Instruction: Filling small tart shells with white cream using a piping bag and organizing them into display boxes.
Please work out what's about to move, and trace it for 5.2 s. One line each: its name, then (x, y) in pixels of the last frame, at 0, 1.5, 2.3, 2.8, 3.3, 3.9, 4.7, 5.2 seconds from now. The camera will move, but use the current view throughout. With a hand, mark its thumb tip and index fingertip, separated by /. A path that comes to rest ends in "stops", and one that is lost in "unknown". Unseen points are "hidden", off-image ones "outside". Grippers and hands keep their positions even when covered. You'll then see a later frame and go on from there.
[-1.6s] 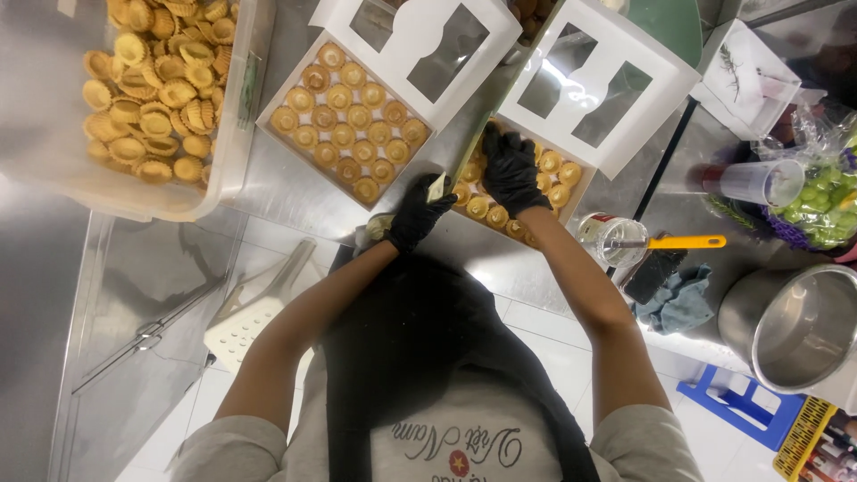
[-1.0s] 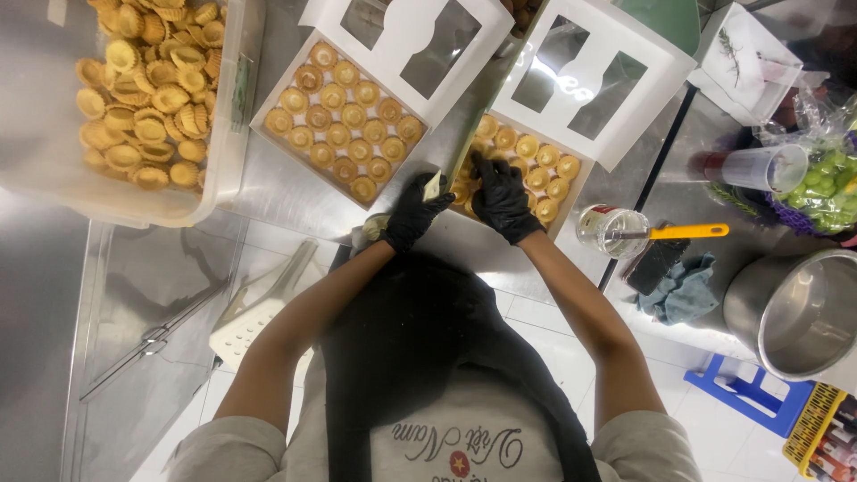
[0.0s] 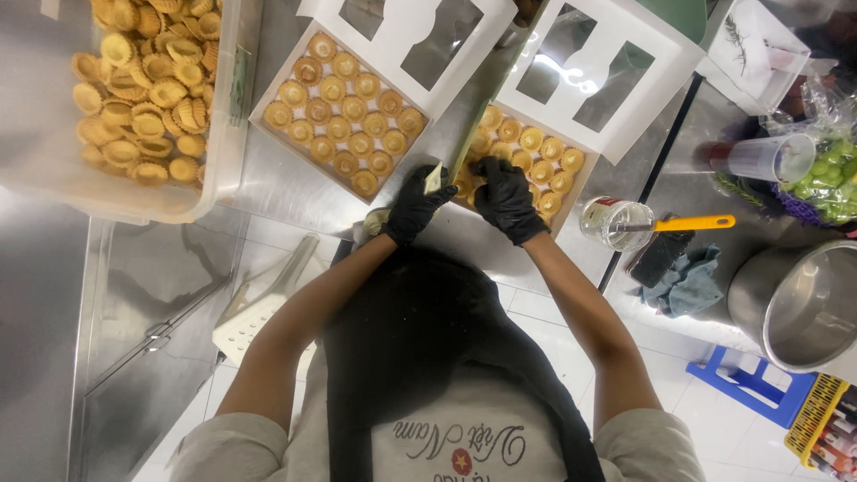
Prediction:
right hand: (484, 185)/(479, 162) (471, 205)/(467, 181) (488, 211)/(485, 190) (484, 211)/(484, 192) (489, 199)/(490, 175) (489, 194)/(490, 172) (496, 177)/(495, 148) (507, 161)/(506, 131)

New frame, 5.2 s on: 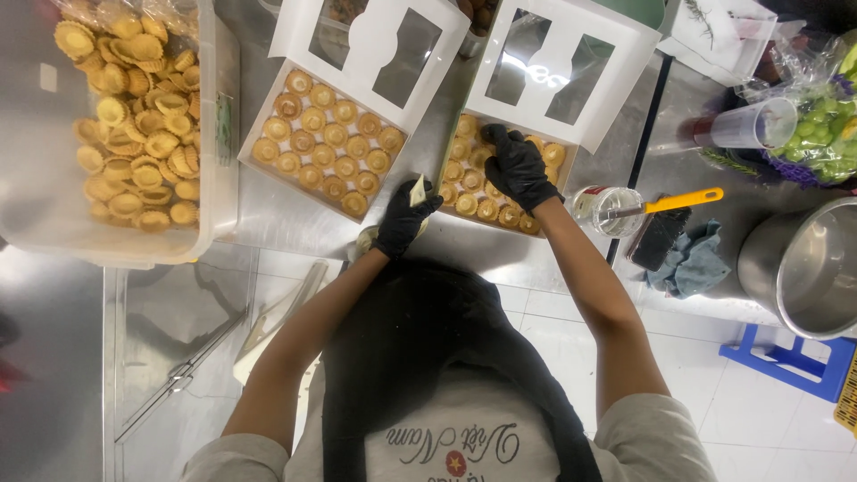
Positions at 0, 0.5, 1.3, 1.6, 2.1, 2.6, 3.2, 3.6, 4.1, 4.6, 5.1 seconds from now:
right hand: (489, 165)/(484, 136) (487, 162)/(484, 131) (506, 168)/(506, 133) (505, 168)/(507, 131) (511, 170)/(511, 142) (507, 193)/(501, 166) (509, 193)/(502, 164) (501, 206)/(492, 177) (500, 208)/(492, 177) (496, 222)/(487, 190) (500, 222)/(483, 184)

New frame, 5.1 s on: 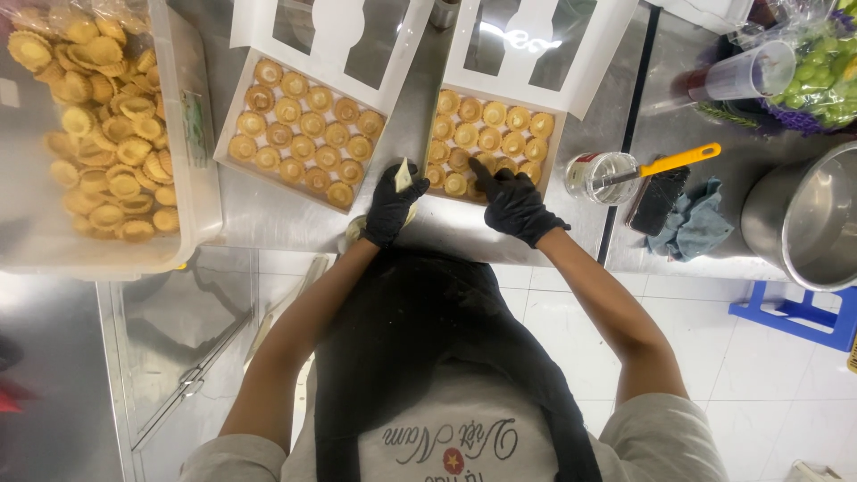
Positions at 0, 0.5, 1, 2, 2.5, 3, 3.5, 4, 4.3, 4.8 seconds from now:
right hand: (492, 203)/(471, 165) (512, 208)/(495, 165) (516, 214)/(501, 168) (511, 195)/(507, 141) (511, 194)/(507, 142) (514, 187)/(531, 132) (509, 181)/(516, 117) (513, 181)/(512, 121) (514, 180)/(520, 119) (523, 167)/(533, 112)

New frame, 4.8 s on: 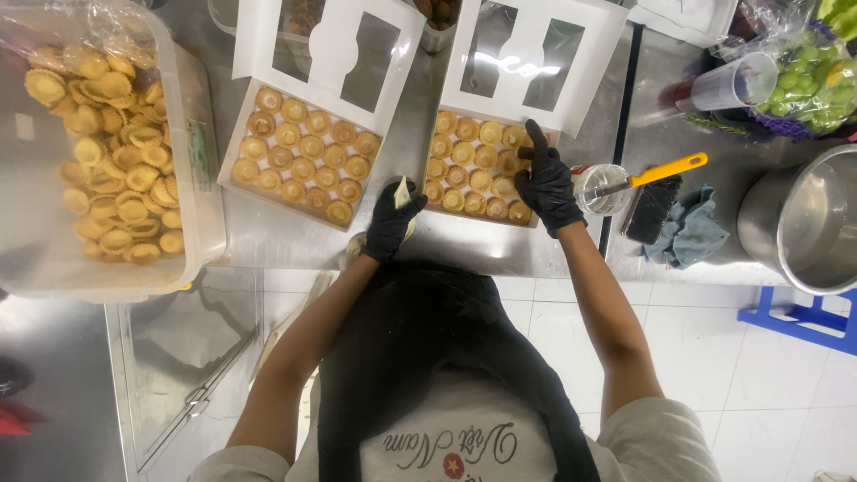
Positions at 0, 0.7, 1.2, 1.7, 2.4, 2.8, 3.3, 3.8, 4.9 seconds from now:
right hand: (519, 176)/(526, 123) (512, 177)/(520, 113) (509, 180)/(526, 112) (538, 168)/(558, 114) (531, 173)/(555, 107) (531, 167)/(564, 103) (536, 182)/(565, 120) (525, 192)/(541, 128) (527, 211)/(540, 152)

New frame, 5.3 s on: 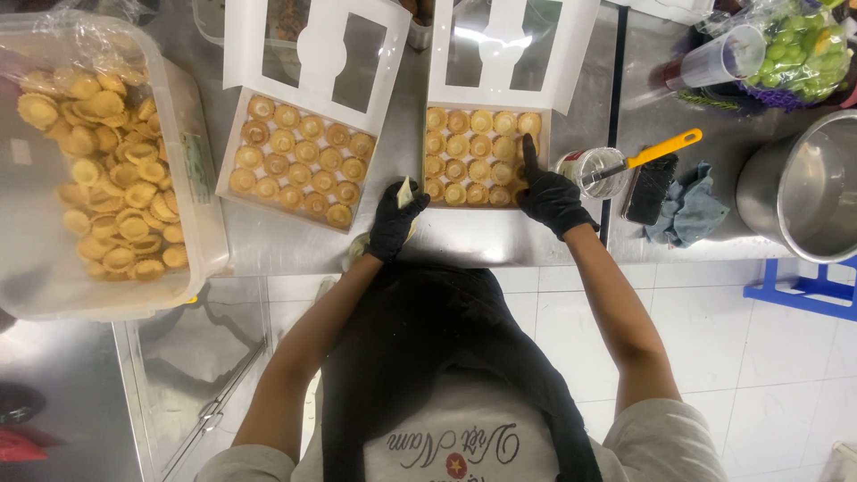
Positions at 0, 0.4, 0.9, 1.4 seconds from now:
right hand: (517, 197)/(525, 137) (526, 193)/(533, 135) (527, 202)/(533, 148) (525, 205)/(539, 150)

